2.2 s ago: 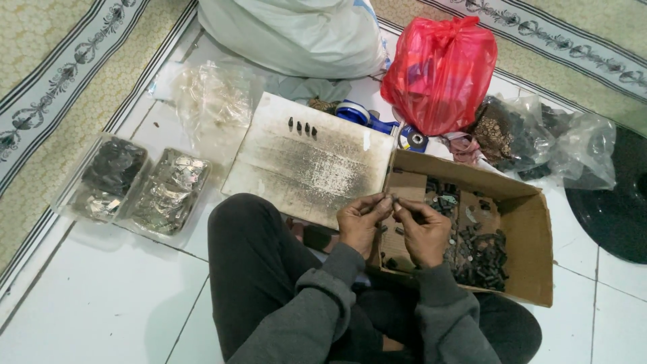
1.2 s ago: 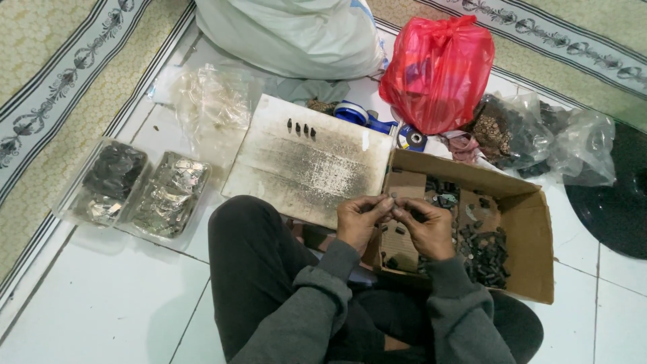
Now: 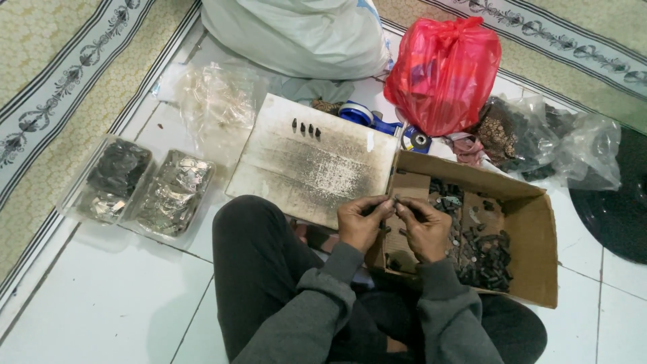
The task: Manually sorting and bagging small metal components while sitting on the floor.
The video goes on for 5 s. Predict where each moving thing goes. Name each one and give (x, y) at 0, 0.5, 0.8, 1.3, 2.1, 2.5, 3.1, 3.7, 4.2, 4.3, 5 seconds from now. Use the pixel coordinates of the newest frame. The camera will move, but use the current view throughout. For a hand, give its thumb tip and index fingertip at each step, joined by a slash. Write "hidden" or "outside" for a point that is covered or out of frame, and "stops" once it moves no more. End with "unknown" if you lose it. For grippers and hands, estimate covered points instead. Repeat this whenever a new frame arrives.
small black metal clip: (394, 203) (392, 205) (388, 195) (346, 173) (324, 138) stops
small black metal clip: hidden hidden hidden hidden hidden hidden hidden (445, 229) (426, 204) (414, 199) (377, 194)
left hand: (393, 200)/(388, 196) (390, 200)/(387, 197) (384, 192)/(381, 187) (338, 175)/(337, 170) (328, 150)/(328, 147) (348, 170)/(350, 164) (403, 231)/(400, 237) (419, 225)/(420, 218) (397, 203)/(392, 194) (389, 198)/(389, 191) (369, 195)/(368, 191)
right hand: (400, 204)/(401, 200) (397, 204)/(399, 199) (394, 199)/(391, 188) (349, 175)/(352, 169) (338, 153)/(345, 123) (386, 167)/(387, 147) (444, 233)/(454, 236) (441, 234)/(443, 234) (424, 206)/(429, 203) (414, 202)/(417, 198) (384, 197)/(385, 190)

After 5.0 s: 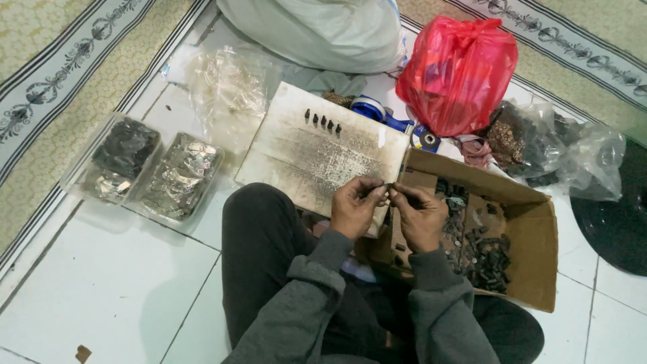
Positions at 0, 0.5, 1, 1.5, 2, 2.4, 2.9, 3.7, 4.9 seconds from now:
small black metal clip: (389, 188) (389, 198) (387, 191) (369, 174) (346, 136) stops
left hand: (382, 188)/(380, 185) (384, 197)/(384, 193) (381, 190)/(382, 188) (362, 180)/(363, 169) (344, 155)/(350, 153) (341, 148)/(347, 144) (359, 162)/(362, 157) (411, 244)/(405, 247) (436, 210)/(434, 206)
right hand: (395, 191)/(397, 185) (393, 202)/(390, 195) (392, 195)/(393, 186) (373, 182)/(378, 176) (357, 147)/(367, 138) (355, 144)/(363, 132) (376, 154)/(385, 142) (450, 244)/(459, 250) (451, 228)/(449, 225)

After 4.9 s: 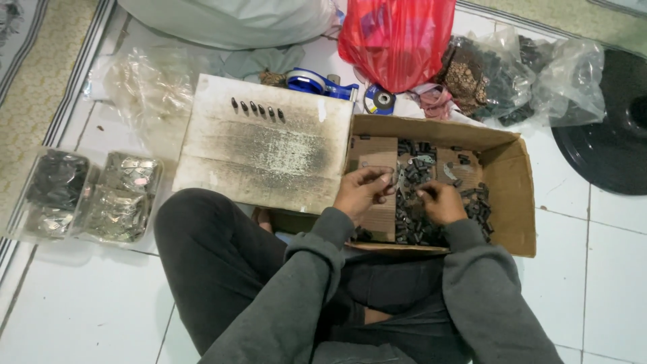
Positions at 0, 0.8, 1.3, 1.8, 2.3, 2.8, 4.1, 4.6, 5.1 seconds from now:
small black metal clip: (419, 190) (347, 163) (337, 166) (333, 165) (324, 164) (320, 160) (290, 117) stops
left hand: (389, 178)/(390, 174) (342, 166)/(336, 162) (333, 167)/(326, 162) (328, 165)/(323, 160) (320, 165)/(316, 161) (316, 162)/(312, 159) (300, 143)/(300, 141) (378, 198)/(375, 198) (374, 217)/(372, 226)
right hand: (421, 191)/(420, 188) (351, 164)/(355, 158) (342, 166)/(340, 160) (335, 168)/(333, 161) (324, 166)/(325, 160) (321, 162)/(324, 157) (310, 133)/(314, 117) (415, 176)/(419, 170) (417, 198)/(420, 190)

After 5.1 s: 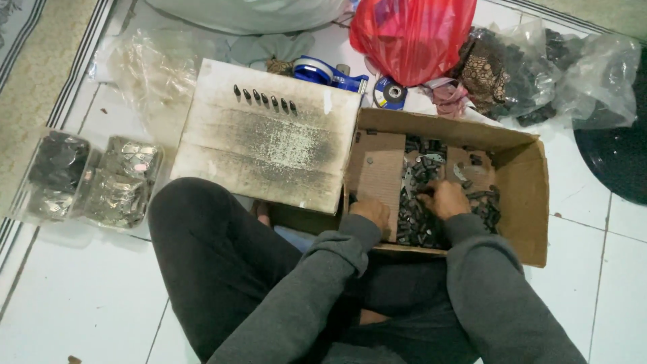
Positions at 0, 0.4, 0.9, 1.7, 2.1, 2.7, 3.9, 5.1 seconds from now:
small black metal clip: hidden hidden hidden (397, 169) (361, 169) (324, 164) (321, 172) (318, 167)
left hand: (376, 215)/(374, 224) (381, 206)/(379, 214) (376, 202)/(377, 209) (381, 179)/(379, 168) (343, 170)/(343, 160) (316, 165)/(309, 163) (318, 172)/(312, 165) (314, 170)/(310, 167)
right hand: (423, 196)/(426, 189) (418, 200)/(421, 197) (411, 198)/(410, 191) (401, 170)/(405, 167) (363, 173)/(364, 165) (332, 166)/(333, 157) (325, 174)/(321, 168) (322, 167)/(320, 160)

